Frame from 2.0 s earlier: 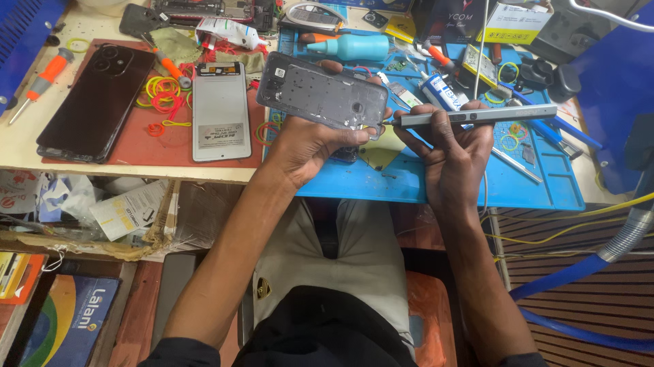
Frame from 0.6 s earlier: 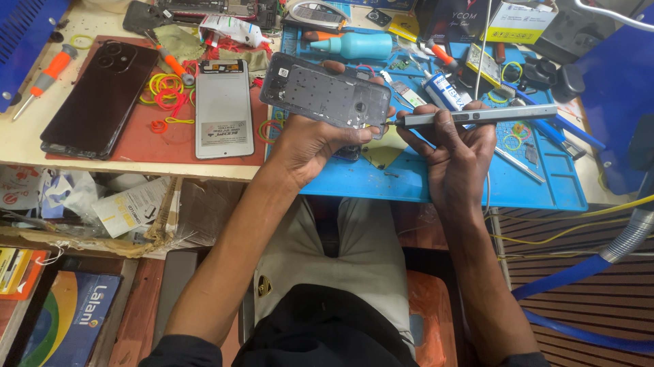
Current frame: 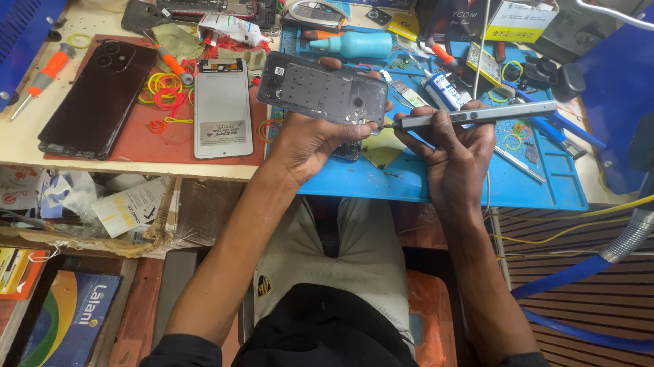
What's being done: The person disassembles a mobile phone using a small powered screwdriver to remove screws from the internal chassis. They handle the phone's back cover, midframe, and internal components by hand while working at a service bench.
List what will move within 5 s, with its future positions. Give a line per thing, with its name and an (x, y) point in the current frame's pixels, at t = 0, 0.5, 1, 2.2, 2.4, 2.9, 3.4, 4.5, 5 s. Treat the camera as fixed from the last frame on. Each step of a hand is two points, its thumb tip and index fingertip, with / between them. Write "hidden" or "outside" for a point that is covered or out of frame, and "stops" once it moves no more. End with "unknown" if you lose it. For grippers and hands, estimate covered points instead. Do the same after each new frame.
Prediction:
dark phone back cover: (322, 91) (323, 90) (324, 91) (320, 89) (325, 90) (329, 94) (368, 59) (348, 94) (354, 95)
silver pen-shaped powered screwdriver: (476, 115) (480, 115) (478, 116) (482, 113) (494, 100) (427, 99) (406, 87) stops
left hand: (364, 133)/(342, 61) (363, 137)/(344, 64) (363, 138)/(345, 66) (364, 132)/(341, 61) (365, 142)/(346, 64) (366, 144)/(354, 71) (390, 112)/(399, 43) (364, 160)/(380, 73) (369, 96)/(375, 63)
right hand: (442, 113)/(456, 111) (445, 112)/(461, 105) (443, 112)/(458, 108) (456, 112)/(467, 108) (481, 102)/(475, 85) (431, 138)/(435, 118) (284, 310)/(291, 279) (416, 97)/(425, 98) (409, 110)/(404, 124)

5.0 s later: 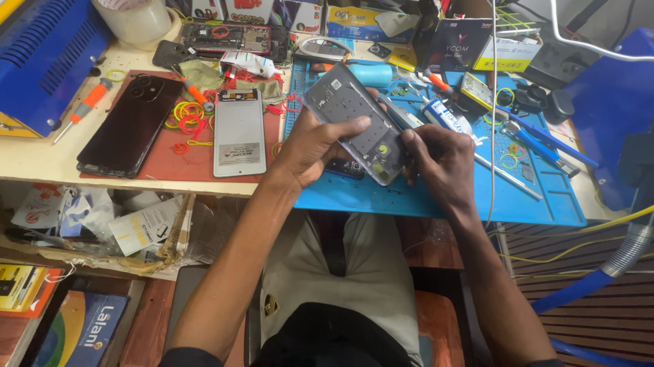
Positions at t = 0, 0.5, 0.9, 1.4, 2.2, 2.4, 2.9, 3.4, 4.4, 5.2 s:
dark phone back cover: (355, 121) (369, 124) (425, 112) (416, 119) (400, 162) stops
silver pen-shaped powered screwdriver: (401, 116) (401, 116) (401, 116) hidden hidden hidden (435, 142) (434, 93) (428, 118) (479, 103)
phone body with exposed midframe: (346, 166) (346, 166) (351, 128) (355, 118) (350, 93) (364, 87) (367, 152) (355, 148) (355, 129) (366, 144)
left hand: (368, 121)/(373, 94) (338, 75)/(358, 92) (370, 145)/(335, 125) (367, 143)/(334, 73) (353, 102)/(342, 69) (290, 43)/(340, 54) (384, 143)/(416, 123) (369, 119)/(378, 104) (371, 88)/(371, 88) (378, 114)/(392, 100)
right hand: (405, 134)/(401, 147) (410, 131)/(403, 137) (460, 112)/(465, 122) (435, 133)/(434, 107) (394, 128)/(378, 119) (399, 128)/(391, 103) (430, 128)/(432, 114) (445, 108)/(434, 100) (431, 122)/(411, 115) (468, 99)/(459, 95)

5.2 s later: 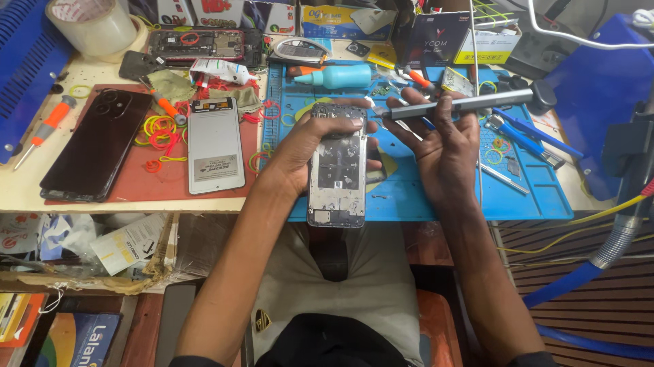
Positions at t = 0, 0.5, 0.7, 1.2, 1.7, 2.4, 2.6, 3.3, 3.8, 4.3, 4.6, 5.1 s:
silver pen-shaped powered screwdriver: (460, 105) (454, 114) (454, 112) (403, 131) (383, 145) (424, 136) (413, 105) (371, 41) (372, 42) (383, 51) (384, 64) (380, 128)
phone body with exposed midframe: (337, 165) (344, 168) (344, 168) (332, 160) (338, 166) (398, 165) (398, 141) (396, 119) (367, 137) (375, 150) (366, 158) (342, 166)
white charging cable: (476, 82) (476, 82) (476, 82) (476, 82) (476, 82) (490, 83) (449, 86) (391, 210) (459, 125) (444, 38) (545, 100) (486, 75)
left hand: (355, 122)/(369, 105) (360, 118)/(376, 110) (358, 115)/(374, 106) (347, 102)/(366, 100) (361, 104)/(385, 103) (407, 89)/(431, 85) (390, 64)/(411, 63) (374, 51)/(391, 48) (361, 60)/(383, 61) (378, 69)/(400, 69) (374, 80)/(396, 81) (346, 93)/(372, 94)
right hand: (449, 100)/(439, 94) (448, 106)/(434, 99) (448, 105)/(433, 98) (407, 137)/(381, 139) (464, 146)/(499, 152) (462, 79)/(448, 88) (434, 109)/(428, 145) (399, 213)/(421, 151) (470, 152)/(455, 148) (479, 30)/(465, 25) (444, 93)/(434, 71) (387, 151)/(375, 121)

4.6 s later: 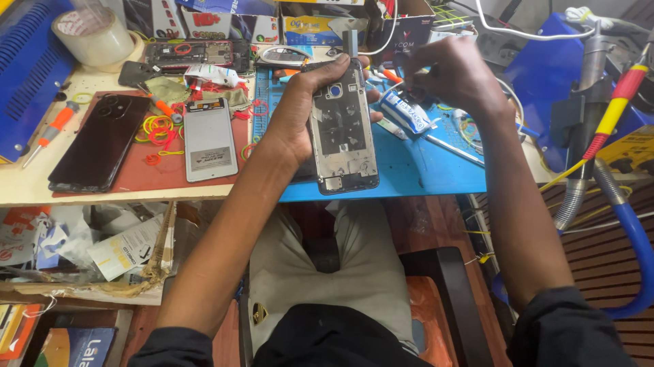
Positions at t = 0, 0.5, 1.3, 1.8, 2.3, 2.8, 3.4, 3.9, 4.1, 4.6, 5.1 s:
silver pen-shaped powered screwdriver: (350, 45) (355, 107) (378, 80) (392, 83) (391, 62) (395, 59) (399, 65) (399, 70) (398, 71) (407, 75) (418, 78)
phone body with exposed midframe: (341, 128) (321, 137) (305, 142) (320, 137) (319, 129) (318, 138) (318, 142) (319, 146) (317, 147) (322, 144) (319, 143)
white charging cable: (503, 87) (450, 68) stops
left hand: (342, 57)/(363, 61) (320, 70)/(344, 73) (314, 84)/(328, 94) (330, 91)/(345, 81) (330, 87)/(346, 75) (326, 98)/(341, 87) (327, 102)/(341, 91) (282, 57)/(342, 91) (279, 61)/(344, 93) (308, 67)/(343, 95) (333, 107)/(345, 91)
right hand: (410, 78)/(400, 59) (361, 125)/(351, 103) (363, 104)/(362, 92) (377, 93)/(377, 85) (373, 87)/(374, 69) (378, 74)/(380, 63) (380, 80)/(384, 67) (382, 83)/(383, 70) (384, 84)/(384, 71) (395, 82)/(393, 66) (402, 79)/(400, 71)

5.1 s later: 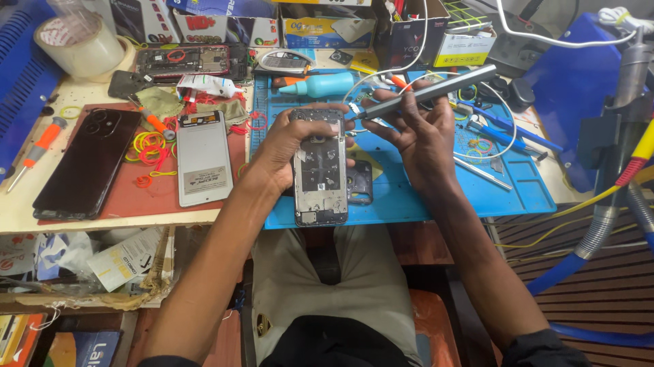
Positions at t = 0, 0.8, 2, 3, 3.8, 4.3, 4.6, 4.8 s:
silver pen-shaped powered screwdriver: (427, 93) (420, 101) (424, 103) (416, 107) stops
phone body with exposed midframe: (319, 167) (324, 173) (323, 175) (325, 180) stops
left hand: (333, 129)/(346, 108) (340, 133)/(346, 110) (340, 134)/(347, 115) (336, 123)/(343, 119) (324, 108)/(343, 115) stops
right hand: (410, 95)/(408, 84) (393, 109)/(405, 89) (401, 106)/(406, 93) (396, 108)/(395, 100) (397, 108)/(395, 105) stops

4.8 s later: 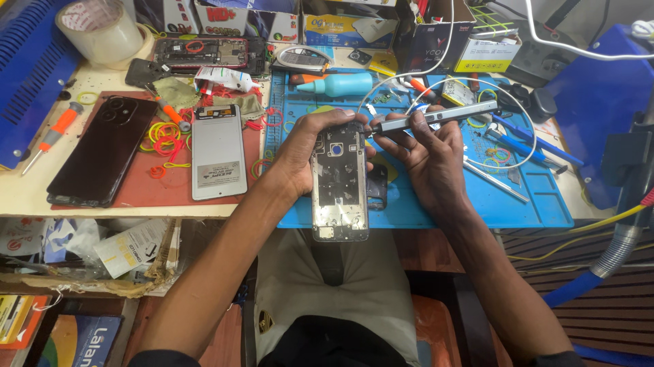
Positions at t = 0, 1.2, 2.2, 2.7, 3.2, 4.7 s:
phone body with exposed midframe: (339, 181) (338, 181) (337, 178) (339, 178) (344, 164) (341, 167)
left hand: (348, 111)/(364, 120) (345, 112)/(362, 119) (342, 109)/(357, 118) (342, 114)/(357, 111) (353, 125)/(357, 102) (358, 139)/(349, 106)

